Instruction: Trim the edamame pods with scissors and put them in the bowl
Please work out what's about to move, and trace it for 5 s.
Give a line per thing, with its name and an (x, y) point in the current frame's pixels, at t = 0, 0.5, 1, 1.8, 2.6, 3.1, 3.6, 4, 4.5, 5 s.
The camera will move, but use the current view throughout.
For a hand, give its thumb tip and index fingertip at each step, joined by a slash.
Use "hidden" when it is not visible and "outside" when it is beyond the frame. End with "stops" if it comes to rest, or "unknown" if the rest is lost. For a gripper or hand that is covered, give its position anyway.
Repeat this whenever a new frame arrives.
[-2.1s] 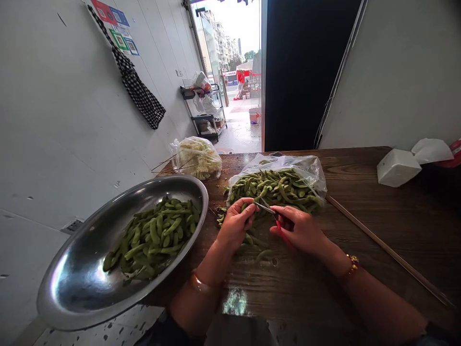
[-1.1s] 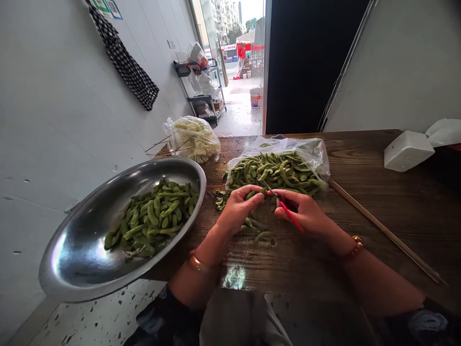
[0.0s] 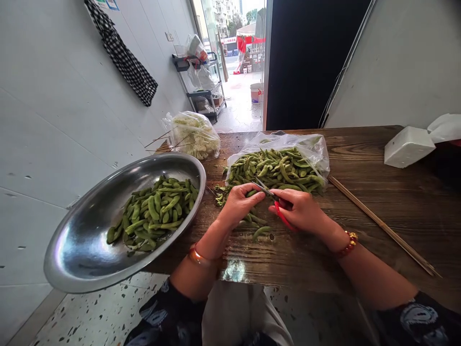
left hand: (267, 195)/(268, 195) (263, 192)/(260, 190) (257, 186)/(252, 185) (262, 188)/(257, 188) (253, 193)/(252, 193) (255, 192)/(254, 192) (261, 190)/(261, 192) (265, 193)/(264, 192) (267, 195)/(269, 196) (260, 188)/(256, 192)

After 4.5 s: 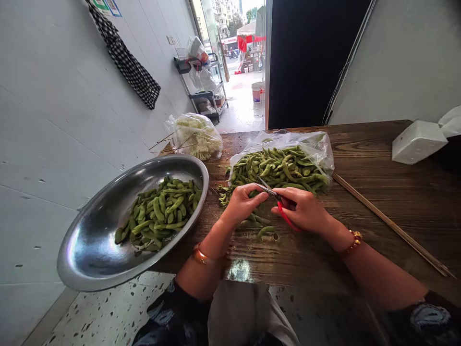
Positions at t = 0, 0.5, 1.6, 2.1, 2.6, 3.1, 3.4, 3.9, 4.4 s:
left hand: (270, 195)/(272, 195) (262, 188)/(258, 191) (261, 185)/(258, 186) (251, 178)/(249, 184) (261, 193)/(260, 195) (261, 196)/(263, 195) (264, 190)/(263, 186) (263, 187)/(263, 186) (270, 196)/(270, 198)
right hand: (273, 210)/(271, 194) (273, 207)/(271, 195) (275, 200)/(274, 189) (272, 208)/(271, 196) (275, 202)/(275, 189) (274, 203)/(275, 188) (274, 205)/(273, 189) (274, 206)/(274, 191) (274, 210)/(271, 200)

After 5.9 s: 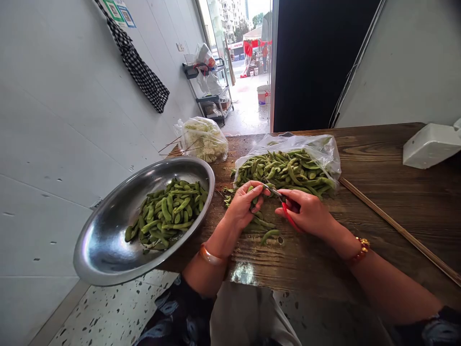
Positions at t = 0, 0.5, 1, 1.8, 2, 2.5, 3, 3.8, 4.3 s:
red-handled scissors: (282, 200) (285, 198) (284, 198) (290, 194) (291, 193) (289, 194) stops
handful of green edamame pods: (255, 193) (262, 196) (261, 193) (250, 195) (251, 203) (256, 205) (247, 189) (259, 187) (262, 194)
left hand: (265, 187)/(262, 189) (277, 195)/(273, 197) (271, 190)/(271, 191) (260, 202)/(258, 202) (256, 211)/(255, 209) (261, 212)/(255, 211) (262, 188)/(255, 190) (267, 189)/(259, 191) (276, 196)/(271, 195)
right hand: (277, 210)/(277, 194) (278, 208)/(279, 190) (279, 207)/(279, 193) (283, 202)/(284, 189) (284, 200)/(285, 187) (283, 202)/(283, 187) stops

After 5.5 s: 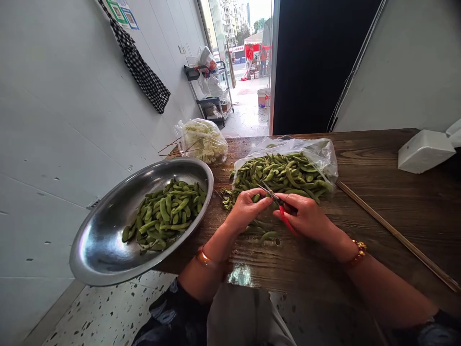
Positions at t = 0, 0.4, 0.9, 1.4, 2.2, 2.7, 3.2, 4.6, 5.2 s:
red-handled scissors: (280, 204) (281, 203) (280, 205) (286, 201) (286, 200) (288, 198) (290, 196) (281, 204) (280, 203)
handful of green edamame pods: (258, 198) (255, 196) (258, 200) (253, 190) (256, 190) (249, 195) (252, 212) (258, 197) (258, 197)
left hand: (275, 198)/(269, 202) (270, 198)/(268, 201) (271, 201)/(273, 204) (258, 186)/(254, 188) (261, 188)/(259, 189) (258, 187)/(251, 192) (256, 222)/(262, 220) (274, 201)/(272, 198) (275, 200)/(273, 199)
right hand: (275, 213)/(272, 197) (276, 213)/(273, 200) (275, 215)/(273, 199) (277, 206)/(277, 193) (277, 207)/(278, 193) (280, 204)/(281, 192) (281, 202)/(282, 190) (275, 215)/(273, 197) (275, 213)/(273, 198)

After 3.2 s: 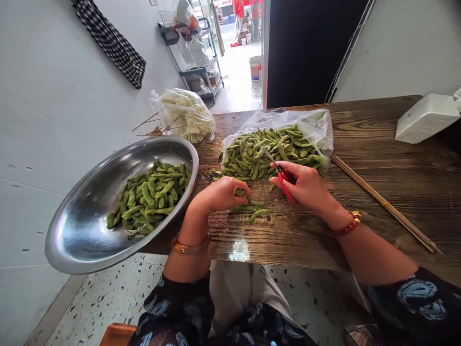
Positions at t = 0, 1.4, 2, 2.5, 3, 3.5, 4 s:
red-handled scissors: (279, 173) (270, 182) (270, 181) (270, 183) (271, 184) (275, 178) (275, 177)
handful of green edamame pods: (241, 192) (246, 176) stops
left hand: (245, 202)/(251, 199) (262, 179)/(261, 176) (263, 178)/(262, 177) (261, 179)/(259, 179) (262, 179)/(259, 179) (248, 165)/(244, 167) (252, 168)/(248, 171)
right hand: (270, 179)/(272, 167) (263, 193)/(262, 175) (264, 191)/(262, 176) (265, 192)/(264, 185) (265, 193)/(271, 195) (266, 185)/(267, 173) (267, 184)/(268, 171)

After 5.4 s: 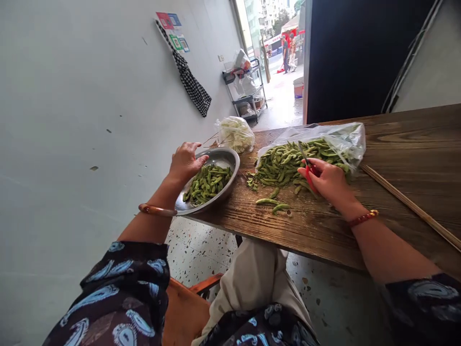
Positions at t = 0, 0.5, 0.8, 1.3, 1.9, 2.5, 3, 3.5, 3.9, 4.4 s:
red-handled scissors: (308, 166) (306, 170) (304, 169) (302, 169) (299, 170) (295, 176) (295, 177) (294, 180) (295, 180) (297, 176)
few green edamame pods: (267, 201) (271, 198) (273, 194) (280, 170) (284, 167) (282, 173) stops
left hand: (209, 156)/(205, 146) (265, 202)/(266, 204) (270, 203)/(270, 204) (285, 173)/(280, 171) (284, 164)/(285, 165) (289, 171)/(292, 171) (286, 171)/(288, 175) (285, 172)/(285, 178) (287, 174)/(289, 180) (280, 165)/(278, 169)
right hand: (299, 170)/(301, 164) (298, 172)/(301, 164) (297, 171)/(299, 164) (295, 171)/(296, 163) (292, 175)/(294, 165) (286, 183)/(289, 169) (289, 182)/(289, 174) (288, 185)/(290, 181) (288, 184)/(290, 179) (289, 180)/(292, 176)

